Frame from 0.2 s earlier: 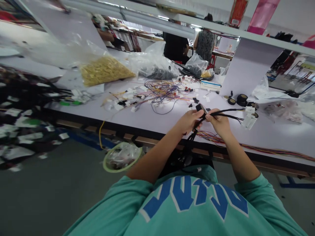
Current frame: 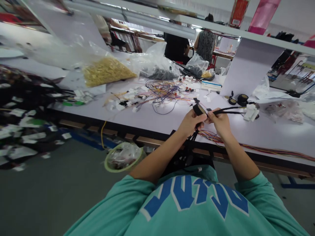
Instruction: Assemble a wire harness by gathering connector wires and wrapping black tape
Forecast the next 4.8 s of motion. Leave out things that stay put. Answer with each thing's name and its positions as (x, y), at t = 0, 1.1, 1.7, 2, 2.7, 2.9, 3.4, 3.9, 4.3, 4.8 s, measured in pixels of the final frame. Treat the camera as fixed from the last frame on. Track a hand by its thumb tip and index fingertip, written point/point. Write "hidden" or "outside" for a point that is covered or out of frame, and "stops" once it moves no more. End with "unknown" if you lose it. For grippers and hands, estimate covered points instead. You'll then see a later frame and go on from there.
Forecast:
wire harness with black sleeves and white connectors: (202, 123) (201, 122) (202, 122) (198, 123) (202, 121) (202, 122) (194, 128) (194, 126) (194, 125) (196, 128)
black tape roll: (198, 110) (202, 114) (206, 129) (195, 123) (194, 118) (207, 129) (202, 124) (188, 113) (185, 130) (188, 129)
left hand: (209, 116)/(204, 116) (204, 121)/(201, 120) (206, 139)/(202, 126) (201, 125)/(198, 124) (203, 126)/(196, 115) (206, 136)/(202, 125) (195, 121)/(194, 123) (194, 123)/(195, 123) (190, 121)/(192, 122) (193, 121)/(191, 121)
right hand: (207, 111)/(209, 115) (203, 117)/(207, 119) (206, 113)/(210, 118) (198, 119)/(202, 123) (204, 115)/(208, 117) (203, 115)/(208, 118) (198, 123)/(195, 120) (195, 119)/(189, 122) (193, 117)/(194, 117) (201, 130)/(199, 132)

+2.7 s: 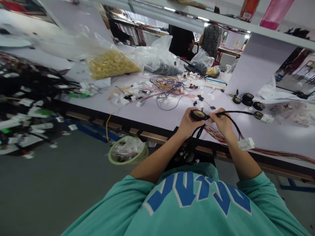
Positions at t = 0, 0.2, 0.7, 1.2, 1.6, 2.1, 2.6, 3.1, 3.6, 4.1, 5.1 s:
wire harness with black sleeves and white connectors: (206, 119) (206, 120) (198, 125) (198, 124) (198, 122) (200, 126) (194, 132) (197, 136) (199, 136) (201, 144) (200, 147)
black tape roll: (198, 115) (211, 128) (206, 122) (193, 110) (188, 127) (192, 126) (192, 141) (190, 144) (190, 145) (192, 151) (195, 150)
left hand: (207, 124)/(200, 113) (210, 134)/(206, 123) (199, 118)/(197, 121) (198, 120)/(199, 121) (195, 119)/(196, 119) (197, 119)/(195, 118) (193, 129)/(192, 132) (193, 135)/(194, 136) (196, 132)/(195, 132) (200, 140)/(198, 141) (200, 146)/(197, 146)
right hand: (209, 113)/(213, 116) (207, 113)/(212, 116) (202, 120)/(199, 118) (198, 117)/(192, 119) (197, 115)/(198, 114) (205, 128)/(203, 130) (196, 142)/(190, 139) (201, 134)/(196, 134) (198, 135)/(201, 142) (201, 143)/(201, 140) (203, 156)/(200, 147)

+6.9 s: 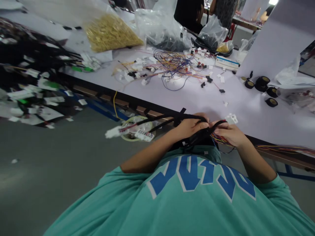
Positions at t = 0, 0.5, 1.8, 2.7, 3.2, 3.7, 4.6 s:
wire harness with black sleeves and white connectors: (209, 130) (210, 126) (211, 131) (213, 127) (215, 116) (214, 121) (209, 119)
black tape roll: hidden (198, 127) hidden hidden hidden hidden (240, 110)
left hand: (208, 124)/(207, 126) (215, 122)/(206, 125) (213, 133)/(208, 128) (213, 127)/(211, 126) (215, 117)/(213, 118) (216, 120)/(214, 120) unknown
right hand: (212, 130)/(211, 132) (204, 139)/(200, 140) (215, 133)/(213, 130) (217, 125)/(217, 127) (220, 111)/(221, 115) (233, 89)/(233, 96) (210, 123)/(209, 124)

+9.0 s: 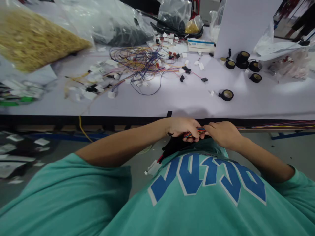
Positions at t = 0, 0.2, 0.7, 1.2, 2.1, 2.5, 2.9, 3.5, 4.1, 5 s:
wire harness with black sleeves and white connectors: (194, 133) (194, 134) (204, 130) (199, 130) (203, 129) (199, 128) (199, 127) (198, 126) (197, 122) (193, 127)
black tape roll: (227, 95) (227, 95) (227, 95) (227, 95) (222, 95) (225, 136) (202, 139) (202, 135) (201, 127) (195, 111)
left hand: (205, 140)/(201, 138) (208, 132)/(204, 138) (201, 134)/(196, 135) (204, 133)/(200, 137) (203, 134)/(195, 138) (203, 131)/(196, 134) (201, 129)/(198, 133) (197, 130)/(200, 128) (199, 117)/(196, 122) (200, 125)/(197, 124)
right hand: (207, 132)/(204, 131) (208, 131)/(206, 131) (222, 132)/(218, 128) (205, 132)/(202, 131) (222, 97)/(219, 94) (238, 136)/(232, 140) (204, 131)/(196, 131) (200, 130)/(199, 117) (202, 131)/(203, 127) (204, 127)/(199, 123)

